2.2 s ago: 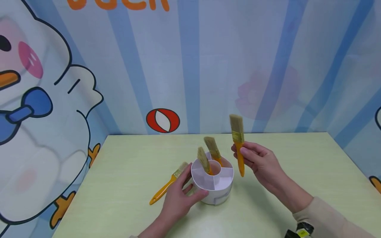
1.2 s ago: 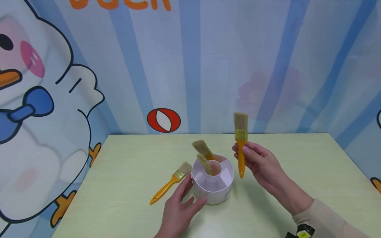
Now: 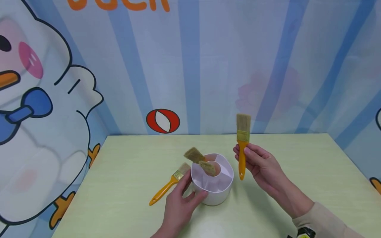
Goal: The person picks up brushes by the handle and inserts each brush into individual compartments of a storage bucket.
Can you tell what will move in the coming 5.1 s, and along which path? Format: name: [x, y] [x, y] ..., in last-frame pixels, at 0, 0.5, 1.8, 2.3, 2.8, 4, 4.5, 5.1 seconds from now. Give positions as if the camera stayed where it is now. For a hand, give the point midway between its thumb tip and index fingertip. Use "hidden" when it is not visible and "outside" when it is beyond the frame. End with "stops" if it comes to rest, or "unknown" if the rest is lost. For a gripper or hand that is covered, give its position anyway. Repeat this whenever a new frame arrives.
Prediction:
paintbrush with orange handle: [243, 144] [242, 145] [231, 162] [226, 167] [224, 170] [226, 180] stops
right hand: [238, 143] [236, 143] [228, 161] [224, 165] [224, 167] [245, 166] [245, 172] [243, 173]

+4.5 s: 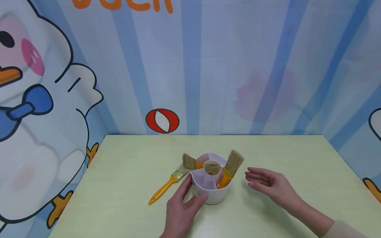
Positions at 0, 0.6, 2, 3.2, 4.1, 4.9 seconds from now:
left hand: [199, 178] [197, 178] [172, 174] [172, 178] [174, 177] [173, 174]
right hand: [243, 171] [241, 173] [230, 180] [238, 167] [228, 164] [224, 166]

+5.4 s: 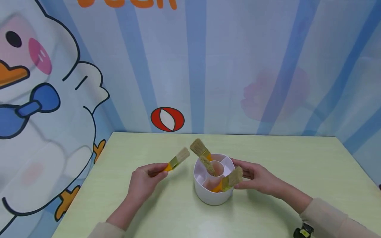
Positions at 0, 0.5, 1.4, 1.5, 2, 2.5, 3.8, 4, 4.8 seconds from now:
paintbrush with orange handle: [168, 167] [173, 164] [195, 154] [198, 153] [205, 146] [206, 142] [201, 155] [200, 155] [203, 162]
left hand: [170, 165] [174, 162] [194, 153] [196, 152] [204, 145] [204, 138] [200, 153] stops

